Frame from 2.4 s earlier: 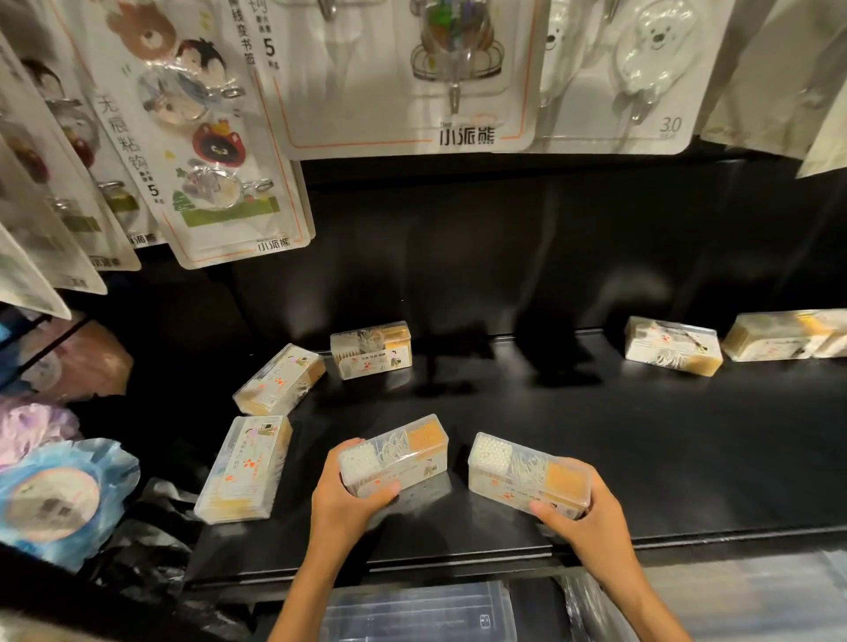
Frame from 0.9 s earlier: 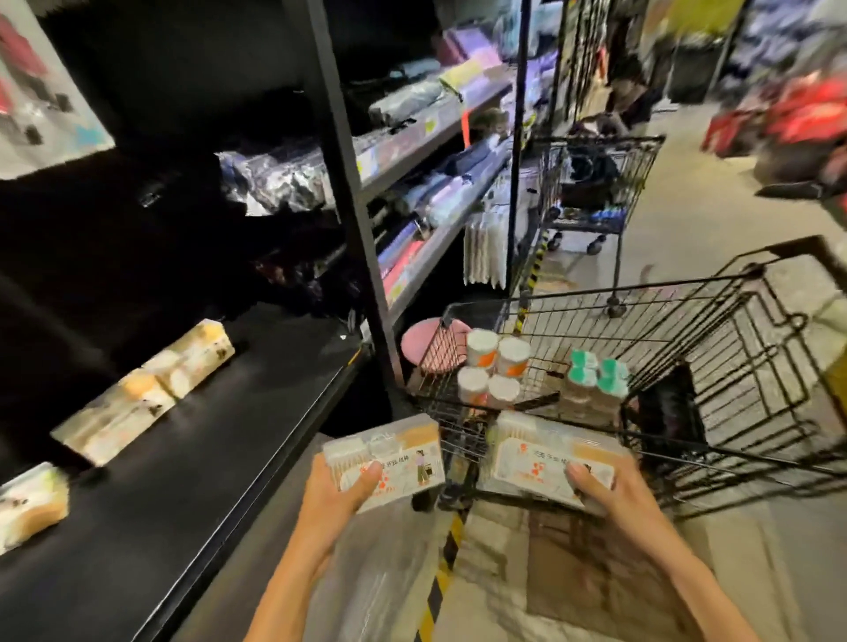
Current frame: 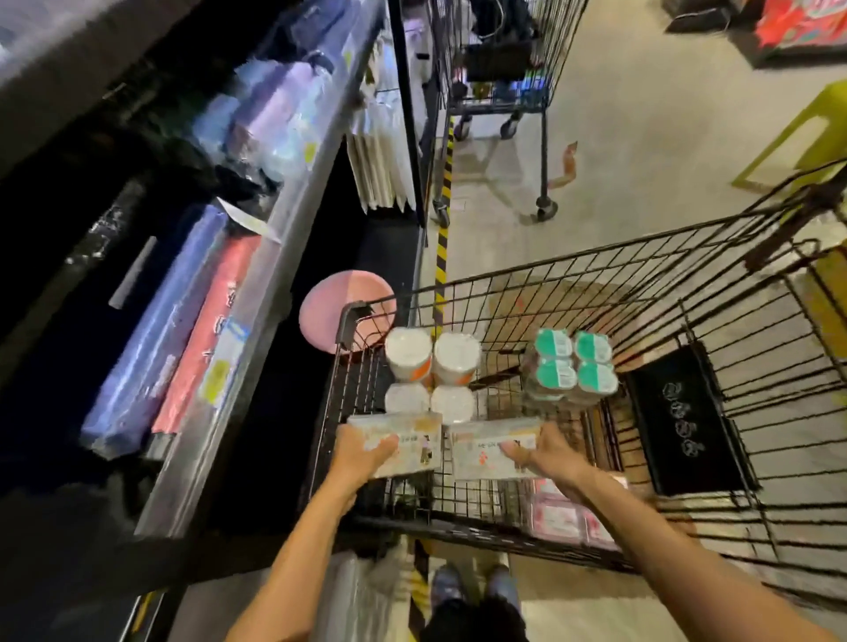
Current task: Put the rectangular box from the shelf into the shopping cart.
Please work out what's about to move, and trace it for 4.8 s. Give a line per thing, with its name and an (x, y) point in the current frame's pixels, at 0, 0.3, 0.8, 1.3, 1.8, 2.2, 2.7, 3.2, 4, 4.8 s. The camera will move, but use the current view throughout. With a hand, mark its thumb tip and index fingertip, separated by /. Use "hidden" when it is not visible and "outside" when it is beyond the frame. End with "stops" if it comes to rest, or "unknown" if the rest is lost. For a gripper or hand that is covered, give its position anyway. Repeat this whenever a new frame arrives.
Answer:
clear rectangular cotton swab box: (396, 443) (408, 462) (407, 505) (404, 504) (407, 504) (407, 493) (411, 511) hidden hidden hidden
clear rectangular cotton swab box: (495, 449) (485, 477) (478, 512) (478, 513) (476, 519) (473, 509) (488, 530) hidden hidden hidden
left hand: (400, 434)/(378, 431) (407, 456)/(389, 452) (410, 488)/(378, 497) (400, 497)/(386, 496) (394, 501)/(379, 492) (381, 472)/(373, 472) (371, 479)/(346, 453) unknown
right hand: (499, 450)/(501, 435) (491, 477)/(497, 474) (480, 504)/(495, 504) (495, 507)/(494, 512) (490, 508)/(499, 512) (485, 500)/(488, 505) (419, 450)/(408, 419) unknown

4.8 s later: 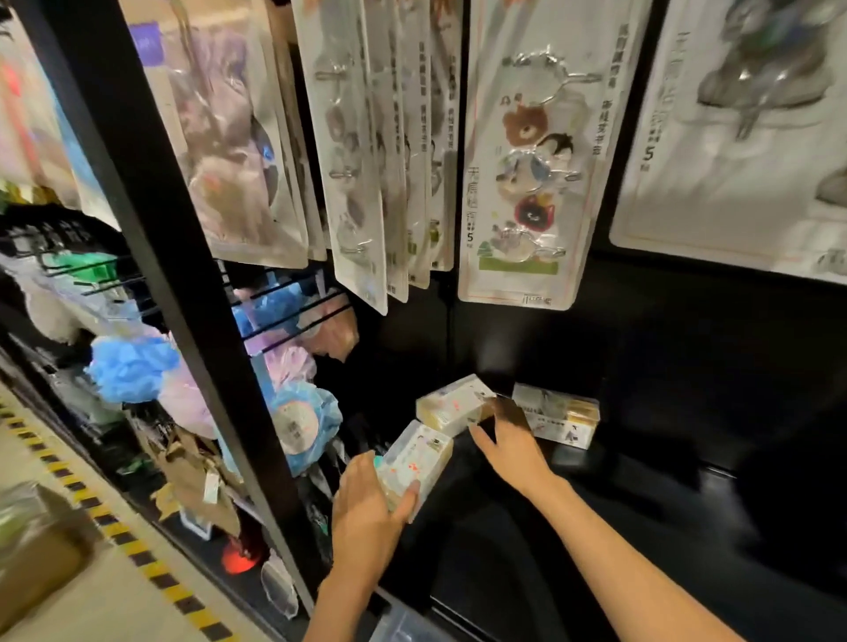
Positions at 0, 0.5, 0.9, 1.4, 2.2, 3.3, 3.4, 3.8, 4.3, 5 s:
clear rectangular cotton swab box: (413, 465) (406, 463) (399, 478) (454, 529) (500, 537) (506, 551) (514, 552) outside hidden hidden
clear rectangular cotton swab box: (455, 404) (449, 404) (450, 417) (549, 504) (628, 596) outside outside outside hidden hidden
left hand: (416, 477)/(370, 450) (400, 486)/(375, 466) (399, 502)/(370, 481) (431, 545)/(422, 499) (471, 547)/(461, 503) (495, 577)/(478, 523) (504, 573)/(486, 520) outside/(692, 594) unknown
right hand: (473, 428)/(487, 407) (455, 404)/(479, 391) (454, 417)/(479, 403) (549, 514)/(585, 497) (628, 608)/(654, 603) outside outside outside unknown

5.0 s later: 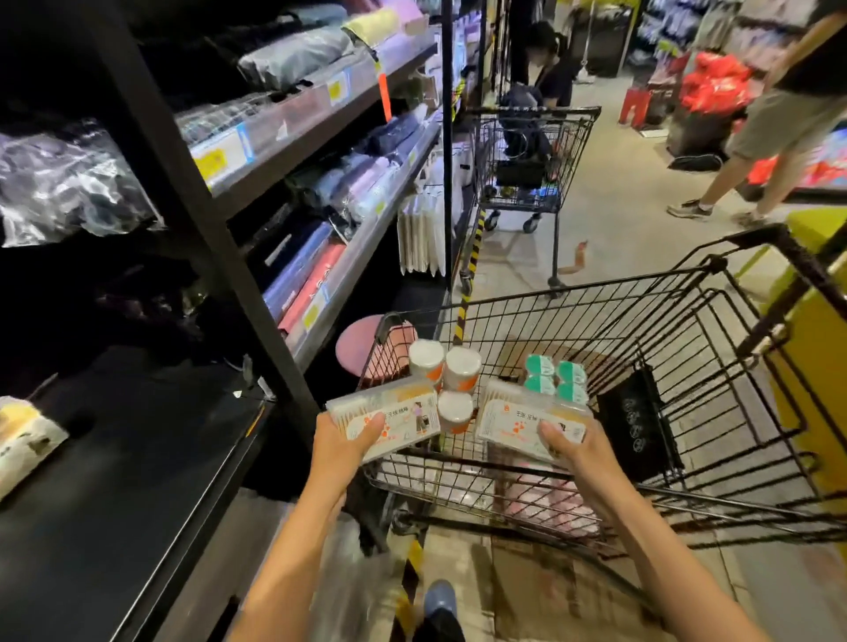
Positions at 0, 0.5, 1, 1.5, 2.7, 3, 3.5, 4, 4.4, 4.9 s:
clear rectangular cotton swab box: (384, 417) (410, 432) (416, 443) (417, 443) (419, 403) hidden hidden hidden hidden hidden
clear rectangular cotton swab box: (533, 421) (488, 423) (472, 446) (470, 454) hidden hidden hidden hidden hidden hidden
left hand: (383, 421)/(370, 408) (413, 427)/(391, 430) (417, 438)/(400, 440) (416, 442)/(400, 437) (366, 443)/(313, 394) outside unknown
right hand: (534, 425)/(536, 410) (489, 423)/(492, 423) (475, 443)/(489, 445) (475, 457)/(485, 466) (400, 408)/(382, 373) outside/(190, 586) unknown

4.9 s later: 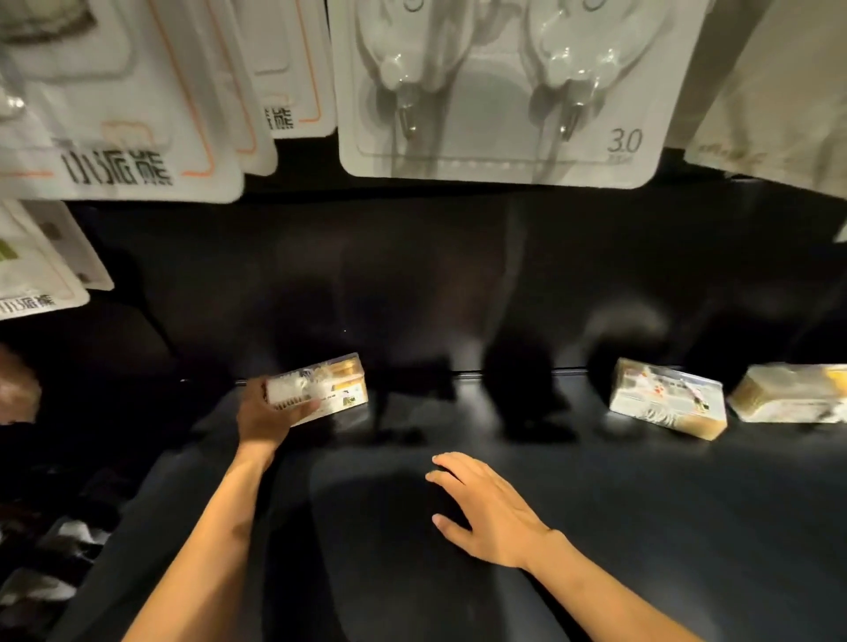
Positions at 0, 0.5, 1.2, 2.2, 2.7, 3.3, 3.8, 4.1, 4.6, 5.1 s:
clear rectangular cotton swab box: (316, 389) (464, 404) (595, 423) (564, 441) (564, 448) (566, 452) (557, 449) (590, 445) outside outside
clear rectangular cotton swab box: (668, 398) (668, 398) (668, 398) (640, 430) (656, 436) (691, 473) (688, 470) (749, 495) outside hidden
left hand: (321, 408)/(284, 389) (460, 426)/(432, 398) (602, 446)/(569, 425) (573, 466)/(523, 435) (573, 472)/(527, 442) (575, 473)/(527, 444) (569, 479)/(528, 442) (596, 454)/(597, 432) outside outside
right hand: (433, 516)/(427, 472) (573, 533)/(557, 487) (746, 508)/(711, 473) (682, 418)/(695, 391) (698, 438)/(707, 413) (728, 514)/(775, 478) (705, 502)/(728, 460) (783, 510)/(766, 475) outside unknown

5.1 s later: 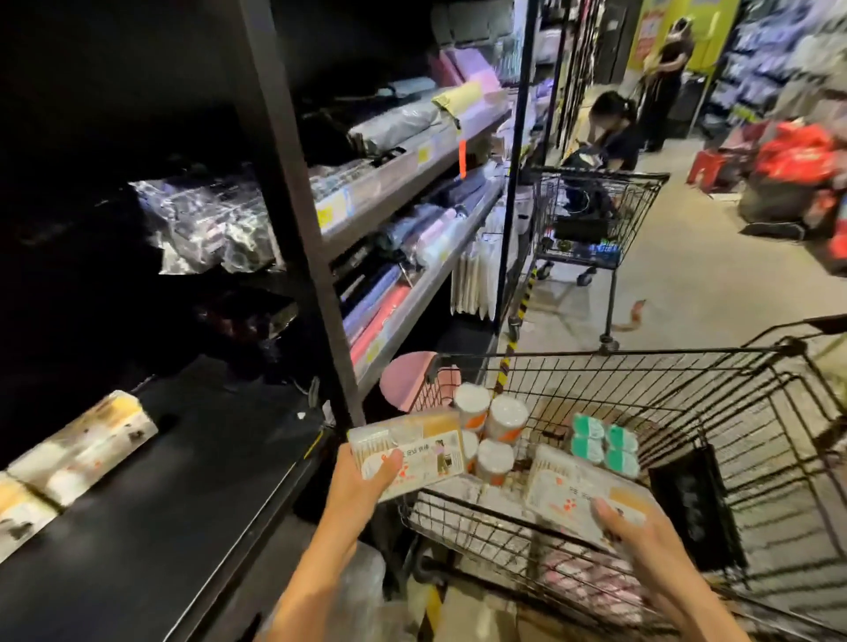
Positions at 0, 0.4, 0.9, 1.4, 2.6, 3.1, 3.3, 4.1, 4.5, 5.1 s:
clear rectangular cotton swab box: (408, 453) (463, 436) (448, 515) (445, 528) hidden hidden hidden hidden hidden hidden
clear rectangular cotton swab box: (585, 499) (573, 470) (519, 524) (505, 527) hidden hidden hidden hidden hidden hidden
clear rectangular cotton swab box: (21, 519) (21, 519) (21, 519) (21, 519) (21, 519) (21, 519) (21, 519) outside outside outside
clear rectangular cotton swab box: (82, 447) (82, 447) (82, 447) (82, 447) (82, 447) (82, 447) (82, 447) (92, 447) (119, 482) (131, 498)
left hand: (401, 458)/(397, 440) (461, 435)/(457, 432) (455, 497)/(421, 509) (439, 518)/(422, 531) (391, 513)/(357, 469) (75, 607)/outside outside outside outside outside
right hand: (582, 506)/(586, 481) (567, 470)/(569, 471) (516, 526)/(531, 531) (512, 529)/(522, 540) (434, 466)/(414, 444) (181, 543)/(163, 492) (101, 518)/(93, 470) (100, 460)/(102, 410) (150, 479)/(140, 442) (142, 514)/(141, 470)

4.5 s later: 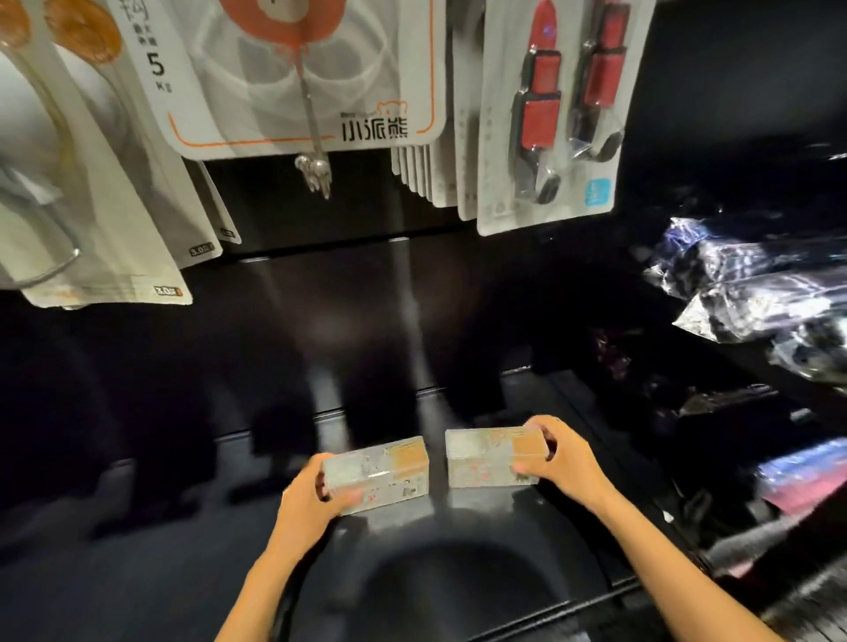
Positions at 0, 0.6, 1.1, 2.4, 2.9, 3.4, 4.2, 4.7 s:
clear rectangular cotton swab box: (376, 475) (374, 496) (418, 498) outside outside outside outside outside
clear rectangular cotton swab box: (495, 455) (498, 476) (563, 533) outside outside outside outside outside
left hand: (359, 498)/(346, 471) (375, 522)/(360, 485) (418, 524)/(407, 477) outside outside outside outside outside
right hand: (517, 473)/(525, 437) (504, 501)/(515, 460) (567, 558)/(594, 517) outside outside outside outside outside

